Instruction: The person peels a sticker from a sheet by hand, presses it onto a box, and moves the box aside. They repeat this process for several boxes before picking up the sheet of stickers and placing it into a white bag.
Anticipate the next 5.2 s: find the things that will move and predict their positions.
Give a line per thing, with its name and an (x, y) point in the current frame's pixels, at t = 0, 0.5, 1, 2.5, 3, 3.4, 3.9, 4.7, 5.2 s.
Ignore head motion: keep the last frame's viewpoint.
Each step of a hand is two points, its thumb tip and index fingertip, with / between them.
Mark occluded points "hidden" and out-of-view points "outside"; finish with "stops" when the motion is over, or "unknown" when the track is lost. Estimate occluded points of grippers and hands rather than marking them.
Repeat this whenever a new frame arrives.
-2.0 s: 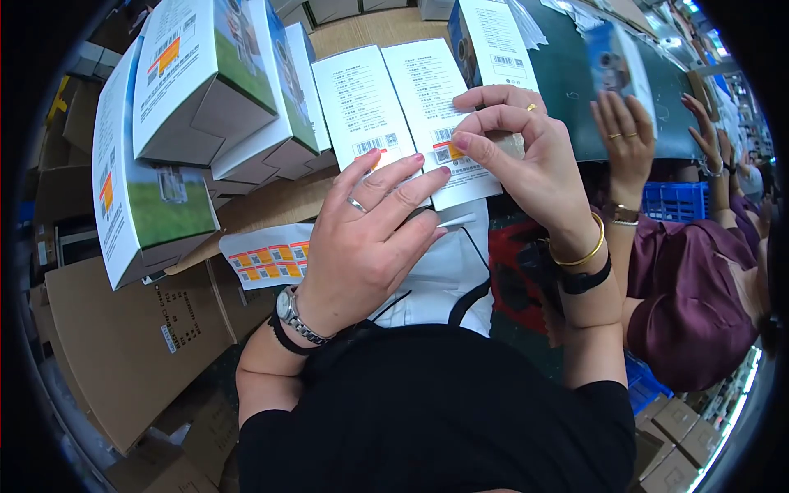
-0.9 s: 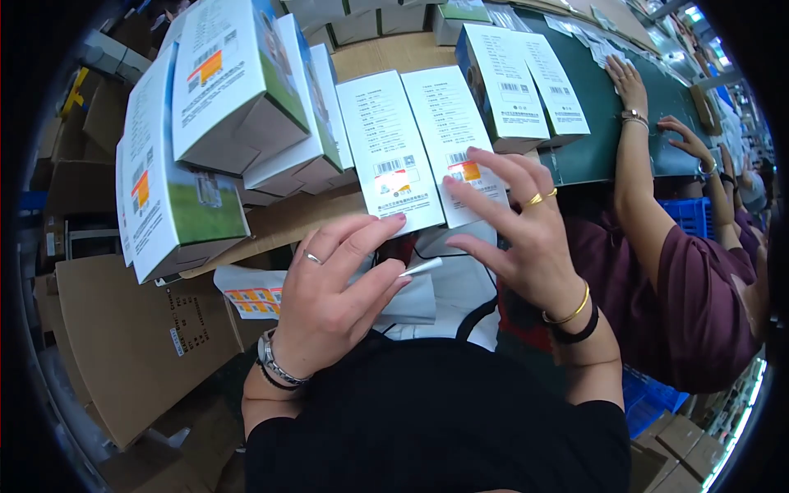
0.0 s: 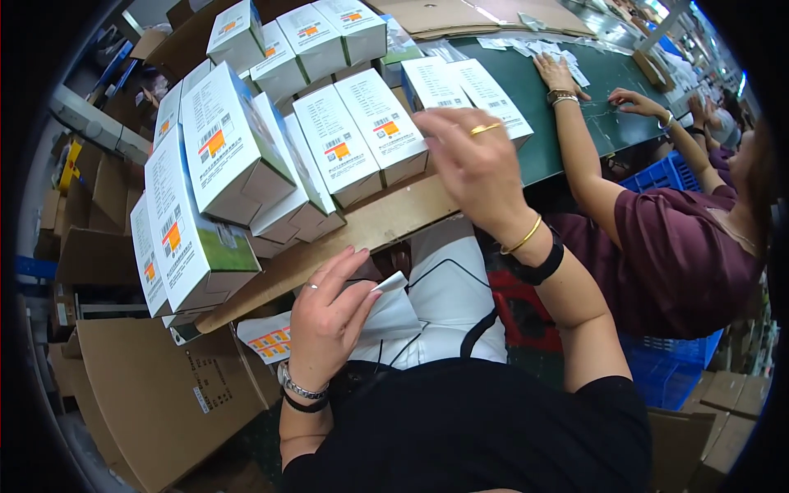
white sheet of orange stickers: (327, 324) (331, 316) (334, 313) (380, 293) (395, 288) (400, 265) (383, 252) (384, 249) (351, 289)
white product box: (433, 89) (433, 89) (433, 89) (433, 89) (433, 89) (433, 89) (455, 145) (457, 145) (455, 156)
orange QR sticker: hidden hidden hidden (432, 260) (442, 255) (470, 175) (460, 166) (456, 166) (458, 175)
left hand: (377, 294)/(370, 288) (384, 288)/(377, 281) (385, 285)/(379, 278) (415, 269)/(411, 263) (422, 254)/(422, 252) (445, 238)/(434, 231) (448, 235)/(437, 226) (448, 236)/(434, 228) (419, 275)/(407, 268)
right hand: (431, 151)/(421, 122) (477, 136)/(496, 106) (498, 138)/(509, 110) (455, 259)/(455, 246) (462, 259)/(460, 250) (482, 181)/(486, 176) (465, 170)/(473, 168) (457, 170)/(466, 158) (480, 199)/(490, 182)

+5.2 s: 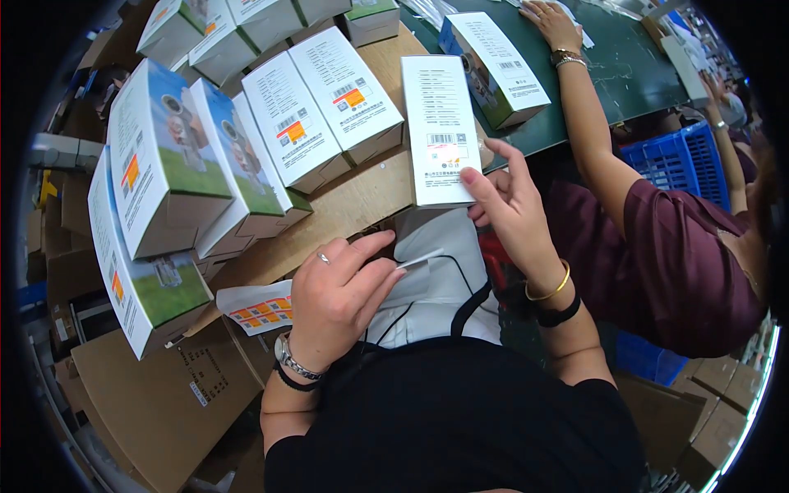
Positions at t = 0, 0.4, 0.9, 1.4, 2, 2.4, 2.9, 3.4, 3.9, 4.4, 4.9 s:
white sheet of orange stickers: (323, 293) (319, 295) (312, 309) (320, 304) (339, 307) (353, 292) (353, 295) (369, 298) (381, 268) (374, 249) (371, 247)
white product box: (441, 129) (468, 119) (270, 116) (269, 122) stops
white product box: (493, 69) (493, 69) (493, 69) (495, 68) (440, 132) stops
orange QR sticker: (444, 154) (475, 156) (257, 131) stops
orange QR sticker: hidden hidden hidden hidden hidden hidden (397, 273) (406, 272) (460, 151) (443, 153) (441, 157)
left hand: (398, 272)/(385, 266) (394, 284)/(385, 277) (383, 292)/(371, 287) (392, 287)/(384, 283) (393, 286)/(380, 277) (373, 281)/(361, 272) (388, 276)/(379, 270) (391, 270)/(403, 251) (414, 234)/(430, 202) (411, 218)/(436, 180) (412, 218)/(438, 185)
right hand: (470, 178)/(482, 155) (504, 179)/(492, 150) (343, 153)/(341, 131) (499, 108)/(538, 77) (425, 256)/(421, 234) (439, 258)/(439, 248) (435, 256)/(433, 247) (430, 273)/(425, 271) (469, 150)/(473, 136) (449, 152)/(455, 141) (447, 156)/(455, 147)

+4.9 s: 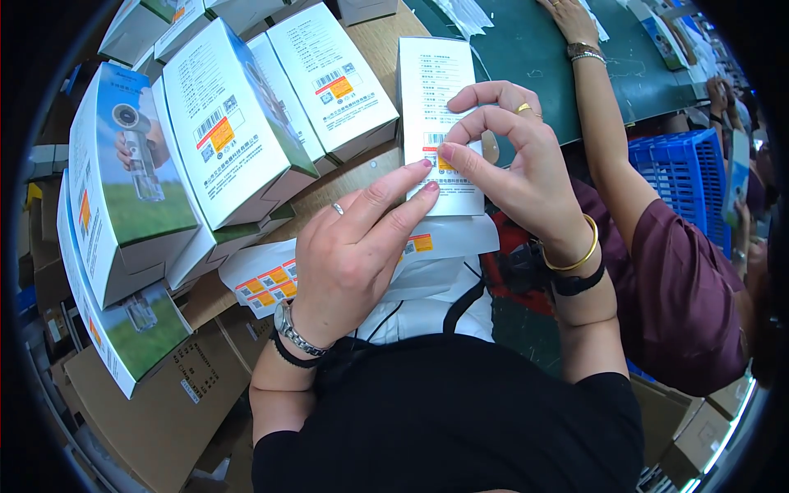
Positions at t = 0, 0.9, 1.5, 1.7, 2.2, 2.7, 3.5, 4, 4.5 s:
white sheet of orange stickers: (357, 259) (336, 282) (324, 308) (323, 307) (314, 307) (310, 302) (314, 307) (326, 316) (366, 301)
white product box: (440, 126) (437, 125) (459, 114) (455, 82) (315, 84) stops
white product box: (367, 10) (367, 10) (367, 10) (367, 10) (367, 10) outside (439, 38) (441, 139) (443, 139)
orange QR sticker: (439, 159) (441, 162) (471, 156) (473, 132) (301, 79) stops
left hand: (404, 225)/(434, 190) (376, 242)/(412, 202) (370, 282)/(390, 258) (370, 282)/(389, 258) (358, 278)/(371, 252) (356, 271)/(370, 249) (364, 274)/(379, 255) (384, 285)/(397, 262) (393, 303)/(382, 270)
right hand: (445, 155)/(454, 144) (466, 165)/(485, 127) (508, 178)/(495, 144) (523, 157)/(506, 117) (405, 37)/(408, 21) (343, 4)/outside (487, 68)/(474, 54) (479, 220)/(486, 189) (447, 282)/(445, 268)

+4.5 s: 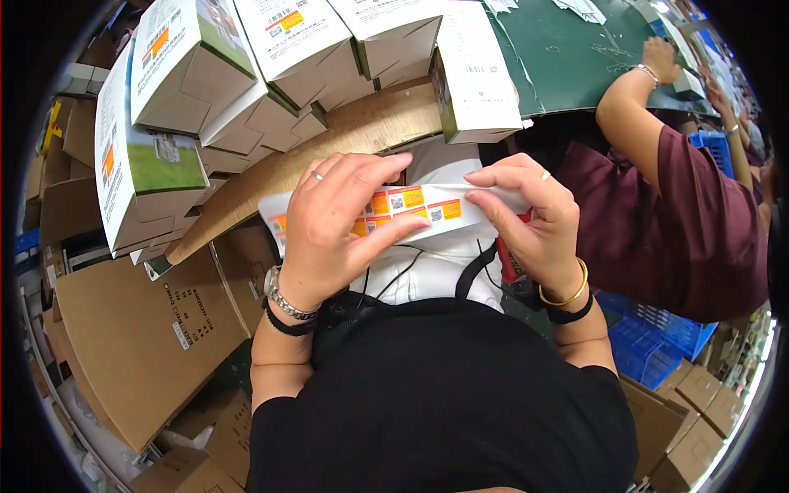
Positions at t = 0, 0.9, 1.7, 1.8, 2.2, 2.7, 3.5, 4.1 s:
white sheet of orange stickers: (388, 207) (394, 202) (424, 188) (425, 173) (426, 157) (425, 155) (415, 161) (405, 186)
orange QR sticker: hidden (434, 195) (491, 109) (485, 93) (479, 102) (474, 106) (471, 102) (476, 96)
left hand: (415, 215)/(411, 168) (412, 197)/(410, 188) (446, 179)/(440, 167) (453, 163)/(447, 151) (451, 156)/(449, 145) (449, 157)/(446, 145) (449, 159)/(443, 148) (440, 185)/(431, 176)
right hand: (470, 201)/(470, 181) (459, 197)/(458, 181) (507, 107)/(511, 99) (500, 82)/(504, 77) (486, 84)/(493, 82) (482, 83)/(487, 81) (464, 93)/(479, 69) (509, 118)/(512, 104)

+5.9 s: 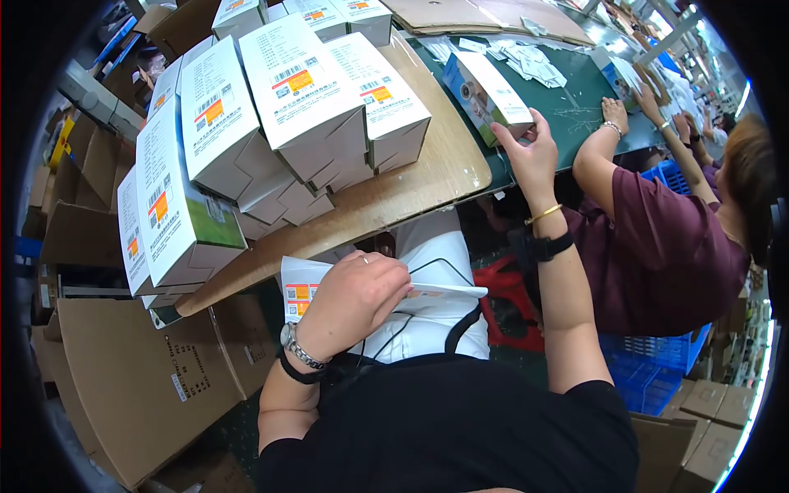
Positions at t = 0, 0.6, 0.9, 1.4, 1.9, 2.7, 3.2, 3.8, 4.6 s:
white sheet of orange stickers: (382, 291) (392, 275) (395, 268) (406, 260) (395, 268) (419, 271) (426, 272) (422, 248) (430, 242)
white product box: (488, 96) (449, 155) (449, 155) (449, 155) (449, 155) (449, 155) (449, 155) (450, 159) (448, 162)
orange QR sticker: hidden hidden hidden hidden hidden (424, 259) (432, 264) (472, 209) (449, 184)
left hand: (407, 290)/(404, 279) (413, 273)/(409, 266) (404, 266)/(401, 247) (343, 254)/(327, 223) (336, 250)/(326, 232) (401, 257)/(401, 253) (411, 252)/(407, 247) (433, 247)/(427, 238) (431, 245)/(430, 233)
right hand: (488, 127)/(524, 106) (452, 260)/(461, 239) (465, 257)/(465, 249) (494, 247)/(496, 241) (464, 268)/(468, 259) (445, 260)/(444, 251) (454, 261)/(456, 252) (484, 206)/(484, 201) (457, 177)/(461, 174)

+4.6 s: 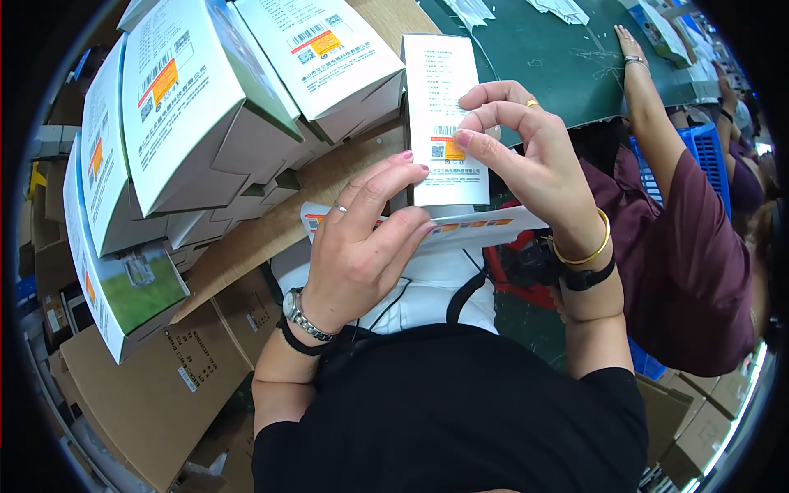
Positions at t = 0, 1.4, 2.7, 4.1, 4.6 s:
white sheet of orange stickers: (423, 227) (408, 235) (413, 261) (393, 226) (395, 222)
white product box: (445, 120) (448, 118) outside outside outside
orange QR sticker: (448, 148) (452, 151) outside outside outside
left hand: (424, 229)/(422, 217) (420, 235)/(416, 227) (419, 270)/(413, 260) (371, 207)/(363, 209) (382, 207)/(373, 207)
right hand: (459, 140)/(464, 133) (461, 122)/(486, 94) (399, 12)/(381, 20) (455, 76)/(455, 74) (458, 79)/(457, 77)

